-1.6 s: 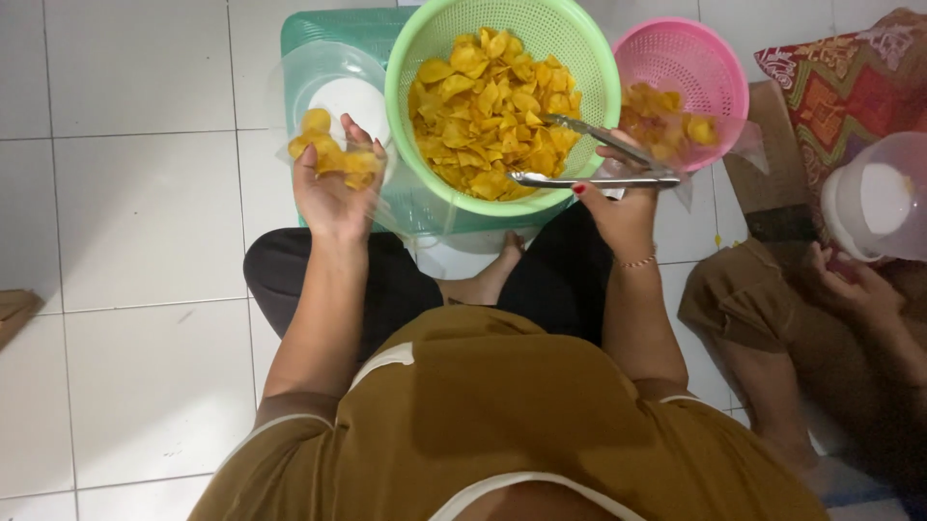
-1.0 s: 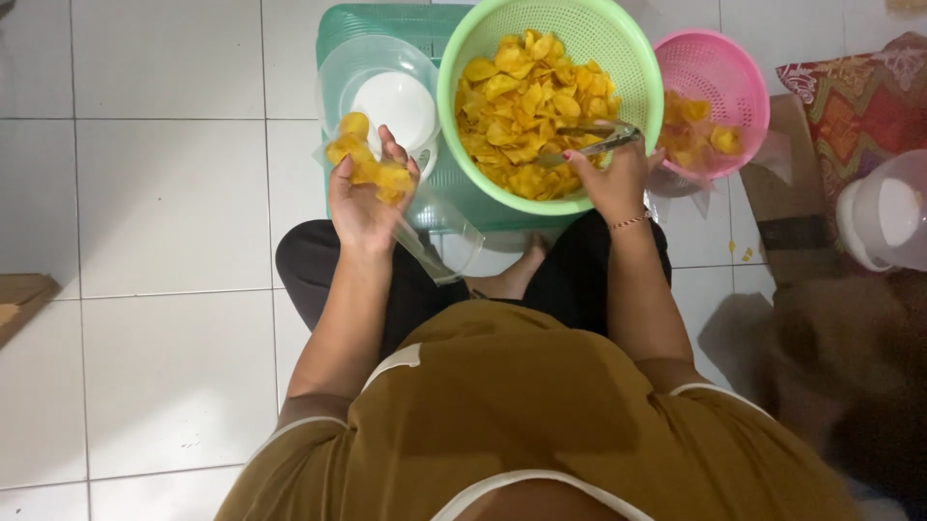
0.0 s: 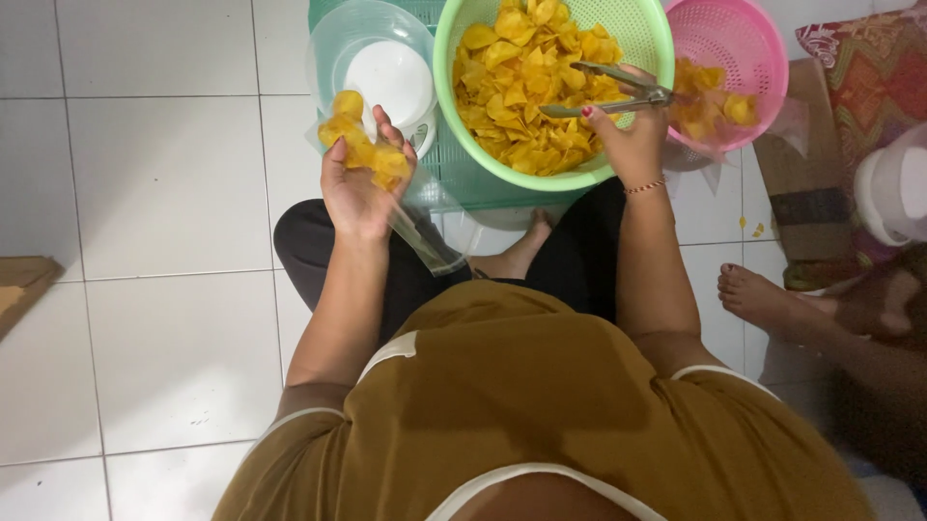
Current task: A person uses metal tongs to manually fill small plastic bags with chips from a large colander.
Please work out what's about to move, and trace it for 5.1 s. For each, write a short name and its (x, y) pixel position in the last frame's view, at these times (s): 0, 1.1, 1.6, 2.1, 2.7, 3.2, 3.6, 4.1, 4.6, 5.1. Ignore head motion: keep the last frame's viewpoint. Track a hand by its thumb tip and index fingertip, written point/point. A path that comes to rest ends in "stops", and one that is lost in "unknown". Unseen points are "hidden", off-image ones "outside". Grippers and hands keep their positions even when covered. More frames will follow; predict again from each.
metal tongs: (616, 93) (644, 96) (608, 116) (605, 116) (620, 114) (634, 113) (657, 103) (703, 96) (701, 111) (636, 136)
clear plastic bag of chips: (382, 168) (390, 167) (390, 170) (390, 169) (391, 168) (396, 169) (404, 153) (416, 97) (450, 82) (452, 79)
left hand: (342, 143)/(369, 108) (352, 144)/(376, 111) (348, 144)/(368, 123) (348, 144)/(368, 124) (351, 144)/(373, 123) (355, 142)/(376, 123) (366, 130)/(380, 103) (367, 75)/(394, 46) (394, 61)/(417, 39) (400, 61)/(427, 37)
right hand: (589, 111)/(618, 70) (614, 106)/(645, 75) (579, 124)/(598, 106) (572, 126)/(601, 98) (589, 118)/(610, 104) (604, 115)/(625, 100) (626, 107)/(655, 86) (699, 109)/(718, 78) (703, 131)/(727, 88) (623, 146)/(651, 116)

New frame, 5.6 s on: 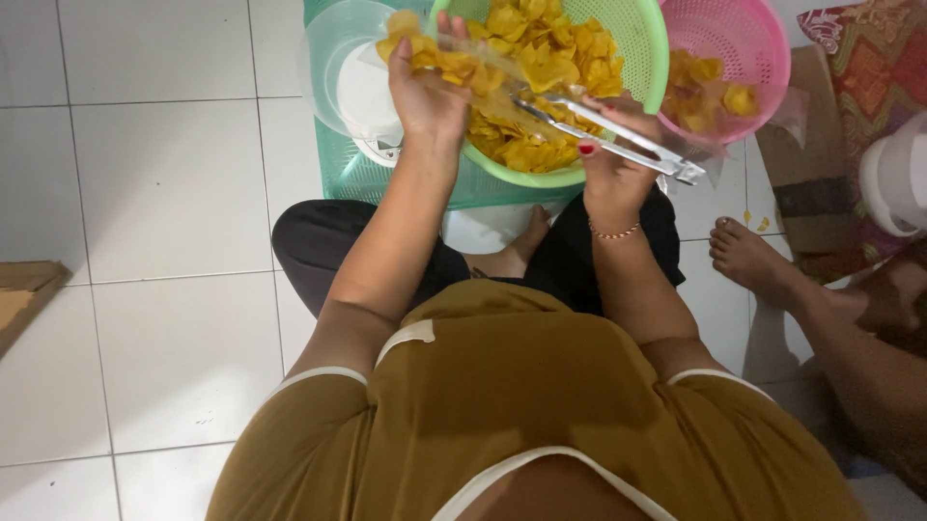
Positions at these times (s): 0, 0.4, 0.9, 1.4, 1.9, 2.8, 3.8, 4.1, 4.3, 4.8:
metal tongs: (608, 135) (637, 128) (595, 119) (574, 102) (608, 98) (685, 154) (538, 171) (549, 167) (537, 167) (586, 108)
clear plastic bag of chips: (459, 69) (446, 63) (417, 113) (407, 127) (400, 125) (439, 109) (449, 125) (431, 119) (442, 127) (389, 127)
left hand: (405, 44)/(425, 21) (389, 39)/(411, 16) (361, 84)/(381, 57) (356, 99)/(380, 68) (348, 96)/(375, 68) (378, 84)/(391, 63) (413, 95)/(446, 75) (392, 94)/(409, 79) (410, 104)/(429, 86) (341, 108)/(355, 88)
right hand: (576, 141)/(606, 114) (614, 135)/(644, 107) (563, 137)/(604, 85) (554, 110)/(567, 87) (586, 103)/(606, 82) (677, 162)/(693, 132) (505, 183)/(528, 155) (516, 187)/(544, 154) (504, 182)/(531, 150) (565, 131)/(599, 77)

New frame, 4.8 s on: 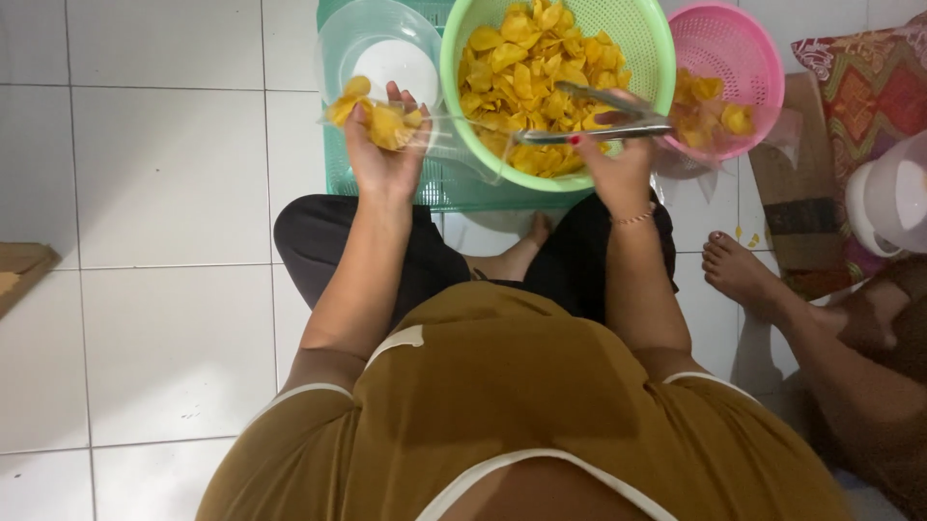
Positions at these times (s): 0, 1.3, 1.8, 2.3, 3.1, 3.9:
metal tongs: (600, 120) (583, 107) (600, 59) (654, 165) (642, 167) (567, 164)
clear plastic bag of chips: (406, 130) (407, 137) (399, 137) (425, 113) (428, 112) (427, 100)
left hand: (360, 109)/(374, 91) (365, 114)/(381, 95) (360, 116)/(373, 99) (359, 96)/(380, 69) (367, 99)/(392, 60) (411, 83)/(412, 72)
right hand: (577, 141)/(613, 91) (557, 121)/(583, 79) (580, 64)/(591, 42) (621, 164)/(651, 137) (607, 166)/(632, 141) (538, 177)/(573, 139)

